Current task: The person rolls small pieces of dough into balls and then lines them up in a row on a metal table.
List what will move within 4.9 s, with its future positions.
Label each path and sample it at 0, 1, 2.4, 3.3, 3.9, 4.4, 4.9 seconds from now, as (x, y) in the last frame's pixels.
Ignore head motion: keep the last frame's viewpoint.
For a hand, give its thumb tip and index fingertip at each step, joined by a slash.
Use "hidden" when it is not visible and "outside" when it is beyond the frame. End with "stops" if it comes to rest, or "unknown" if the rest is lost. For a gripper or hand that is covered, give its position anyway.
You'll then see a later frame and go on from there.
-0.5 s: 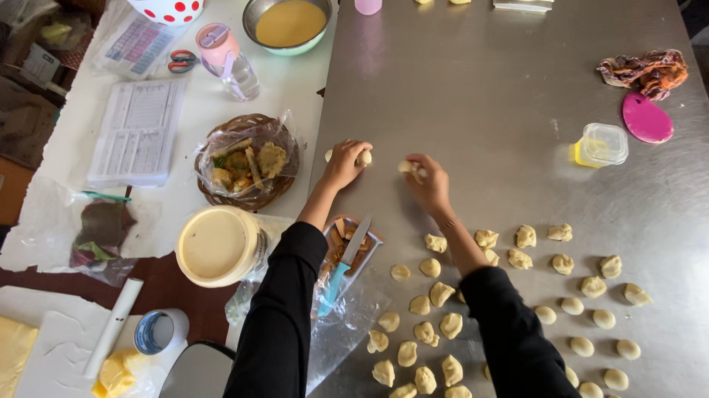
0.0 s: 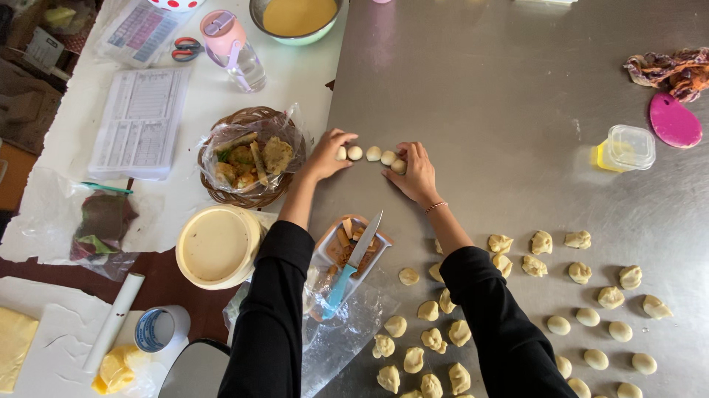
small round dough ball: (373, 154) (393, 153) (372, 147) stops
small round dough ball: (389, 158) (408, 156) (390, 150) stops
small round dough ball: (399, 166) hidden (409, 152) stops
left hand: (350, 162)/(355, 139) (401, 167)/(402, 139) (412, 171)/(415, 146) (416, 172)/(413, 142) (420, 177)/(429, 153) (423, 176)/(426, 145) (366, 166)/(355, 136)
right hand: (389, 171)/(400, 149) (410, 162)/(413, 149) (542, 323)/(558, 308) (433, 156)/(440, 139) (455, 158)/(458, 147) (449, 166)/(450, 147) (450, 164)/(456, 150)

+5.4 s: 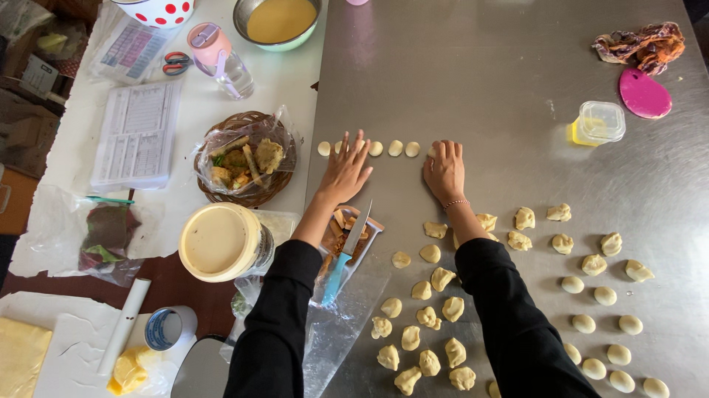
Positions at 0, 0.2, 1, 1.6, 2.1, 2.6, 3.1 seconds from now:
small round dough ball: (412, 149) (412, 149) (358, 161) (316, 169) (316, 174) stops
small round dough ball: (432, 151) (432, 151) (383, 157) (346, 161) (335, 166) (332, 179) (332, 179)
left hand: (372, 167)/(366, 139) (370, 167)/(362, 139) (409, 154)/(412, 151) (317, 173)/(315, 160) (331, 177)/(326, 159) (361, 193)/(356, 175) (485, 371)/(484, 340)
right hand: (431, 159)/(434, 145) (431, 159)/(434, 145) (432, 155)/(438, 145) (346, 168)/(348, 155) (341, 175)/(347, 164) (487, 282)/(493, 262) (495, 348)/(497, 319)

